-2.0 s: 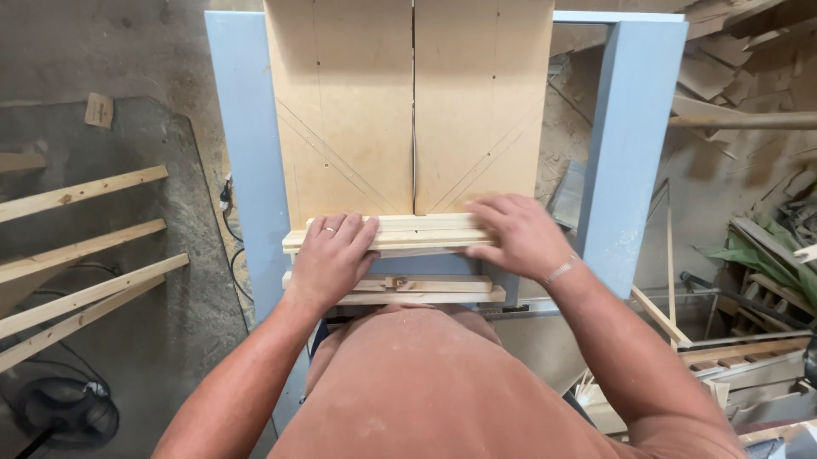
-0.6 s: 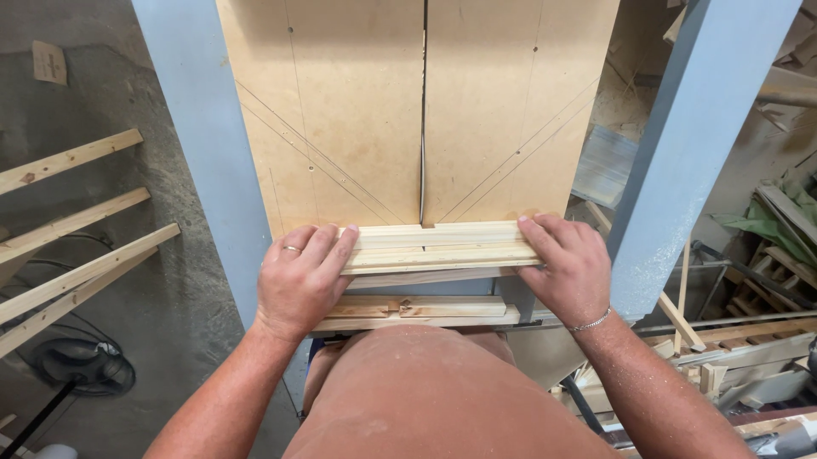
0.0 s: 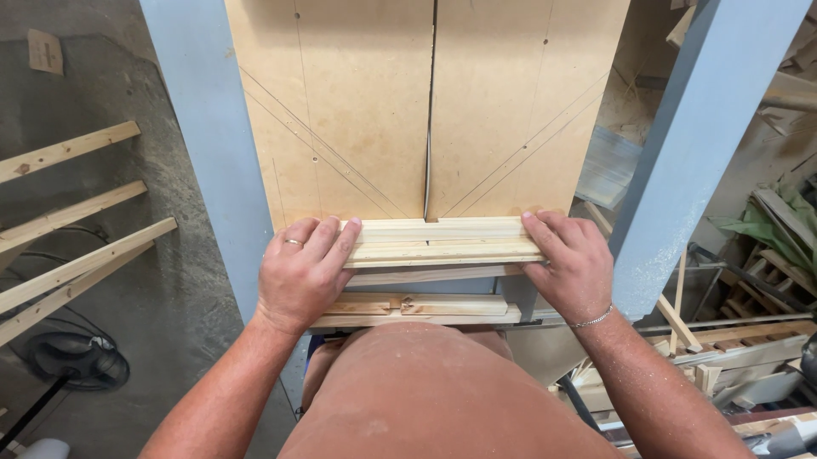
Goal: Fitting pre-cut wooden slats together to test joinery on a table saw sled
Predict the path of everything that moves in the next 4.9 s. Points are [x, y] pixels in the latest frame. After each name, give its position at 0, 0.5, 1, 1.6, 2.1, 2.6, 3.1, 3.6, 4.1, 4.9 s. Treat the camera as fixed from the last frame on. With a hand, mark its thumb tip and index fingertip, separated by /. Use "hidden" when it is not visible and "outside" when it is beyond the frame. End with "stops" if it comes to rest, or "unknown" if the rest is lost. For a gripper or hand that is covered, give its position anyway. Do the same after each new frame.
plywood crosscut sled: [429, 112] [429, 110] [429, 107] [426, 102] [427, 86] [427, 59] [429, 62] [427, 183] [404, 230] [404, 230]
notched pine slat: [431, 229] [432, 227] [431, 224] [429, 219] [430, 202] [431, 159] [430, 175] [428, 268] [404, 289] [318, 395]
notched pine slat: [415, 274] [415, 274] [415, 274] [415, 274] [415, 274] [415, 274] [415, 274] [415, 274] [415, 274] [375, 267]
left hand: [359, 247]/[355, 225] [354, 246]/[355, 222] [352, 244]/[355, 221] [345, 239]/[352, 215] [360, 222]/[350, 196] [352, 180]/[343, 150] [361, 205]/[348, 167] [371, 296]/[350, 259] [340, 310]/[319, 267] [293, 412]/[241, 414]
right hand: [515, 246]/[526, 218] [514, 244]/[527, 215] [514, 243]/[528, 214] [511, 239]/[527, 209] [515, 223]/[532, 190] [520, 185]/[542, 146] [516, 203]/[537, 160] [505, 277]/[524, 241] [514, 308]/[515, 288] [443, 298]/[450, 292]

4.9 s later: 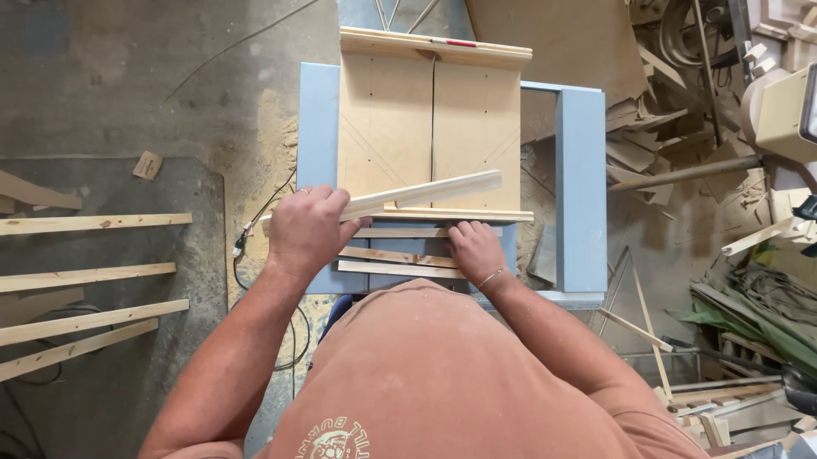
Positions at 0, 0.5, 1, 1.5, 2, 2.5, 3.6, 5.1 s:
notched pine slat: [387, 198] [377, 187] [412, 191] [408, 210] [418, 215] [419, 223] [425, 273] [428, 273]
notched pine slat: [398, 232] [432, 233] [414, 190] [416, 205] [422, 223] [417, 240] [412, 279] [411, 276]
left hand: [367, 222]/[340, 209] [357, 214]/[330, 200] [401, 228]/[394, 241] [397, 239]/[399, 242] [409, 253]/[411, 242] [423, 252]/[397, 260] [428, 296]/[416, 284] [436, 299]/[422, 260]
right hand: [449, 243]/[453, 235] [477, 258]/[481, 250] [439, 239]/[445, 217] [439, 248]/[440, 221] [446, 251]/[441, 225] [449, 256]/[440, 234] [425, 300]/[429, 274] [423, 294]/[429, 271]

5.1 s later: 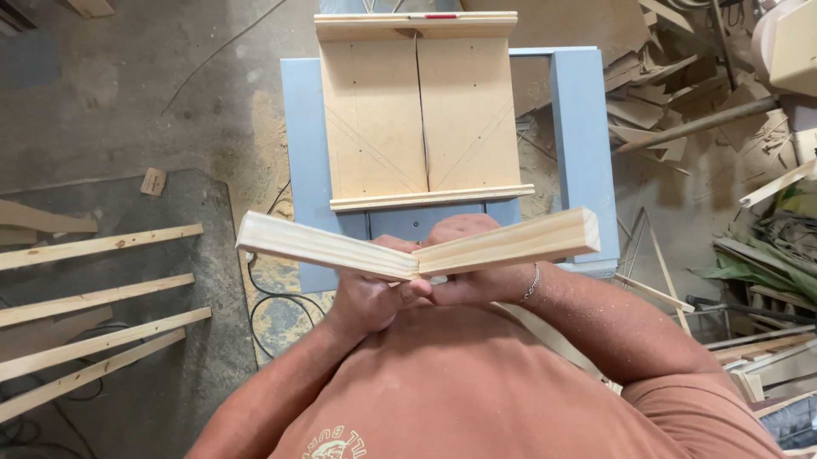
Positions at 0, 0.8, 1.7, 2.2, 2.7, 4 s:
notched pine slat: [424, 263] [375, 237] [396, 201] [417, 220] [431, 240] [425, 237]
notched pine slat: [408, 266] [394, 250] [395, 202] [405, 227] [409, 257] [428, 273]
left hand: [434, 288]/[417, 250] [393, 274]/[389, 275] [405, 229]/[396, 236] [409, 245]/[396, 249] [425, 269]/[406, 259] [422, 275]/[409, 234]
right hand: [420, 285]/[423, 261] [431, 278]/[423, 254] [423, 212]/[430, 217] [409, 221]/[427, 250] [407, 246]/[436, 260] [444, 266]/[450, 274]

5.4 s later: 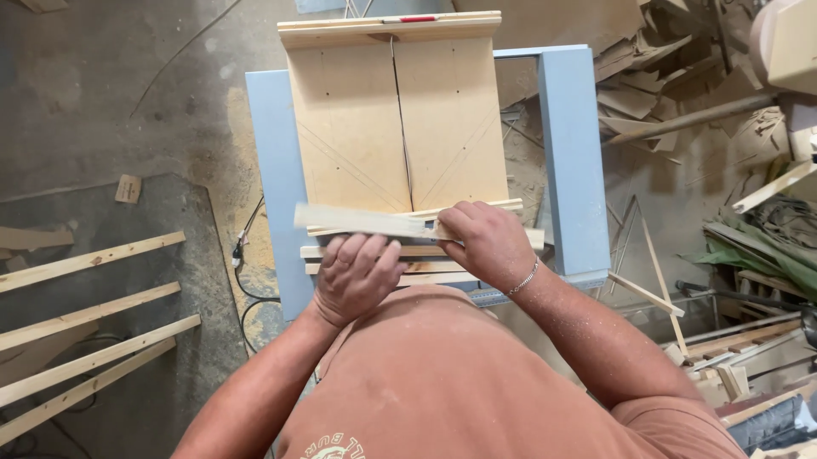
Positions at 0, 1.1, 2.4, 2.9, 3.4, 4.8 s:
notched pine slat: [421, 247] [405, 255] stops
notched pine slat: [421, 227] [405, 196] [411, 192] [412, 186] [413, 184] [412, 179]
left hand: [403, 267]/[398, 251] [395, 213]/[383, 203] [362, 209]/[359, 193] [360, 202]/[362, 186] [359, 204]/[363, 184] [350, 200]/[363, 176]
right hand: [444, 241]/[446, 223] [456, 203]/[447, 185] [469, 198]/[469, 180] [468, 191]/[473, 172] [469, 189]/[474, 170] [468, 184]/[474, 168]

